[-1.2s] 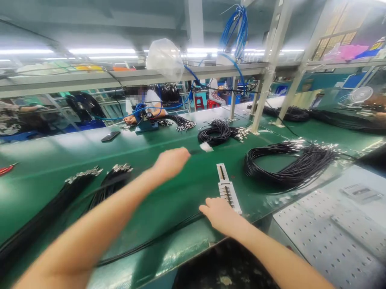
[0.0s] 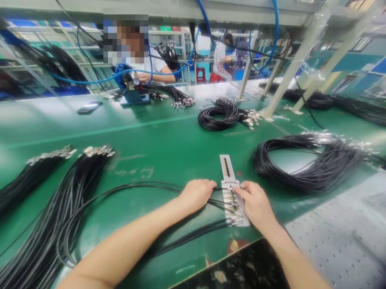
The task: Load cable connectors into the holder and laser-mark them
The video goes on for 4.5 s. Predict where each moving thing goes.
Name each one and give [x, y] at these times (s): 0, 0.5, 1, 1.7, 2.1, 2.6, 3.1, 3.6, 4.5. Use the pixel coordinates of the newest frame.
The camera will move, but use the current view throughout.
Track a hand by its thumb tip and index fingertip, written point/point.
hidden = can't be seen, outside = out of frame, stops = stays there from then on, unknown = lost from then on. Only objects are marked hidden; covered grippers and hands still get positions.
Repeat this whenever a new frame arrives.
small bunch of black cables with metal connectors: [130, 185] [137, 183] [136, 184] [141, 181] [143, 181] [140, 184] [140, 183] [143, 182] [144, 186]
left hand: [211, 189]/[216, 187] [211, 191]/[226, 188] [219, 202]/[215, 201] [214, 190]/[211, 196] [216, 194]/[226, 192] [220, 201]/[215, 201] [212, 195]/[211, 199] [216, 197]/[221, 197] [217, 225]/[214, 228]
right hand: [246, 194]/[234, 189] [244, 193]/[234, 189] [254, 190]/[241, 187] [249, 195]/[234, 193] [248, 196]/[235, 194] [257, 196]/[244, 192] [256, 201]/[241, 195] [253, 202]/[238, 197] [260, 204]/[245, 201]

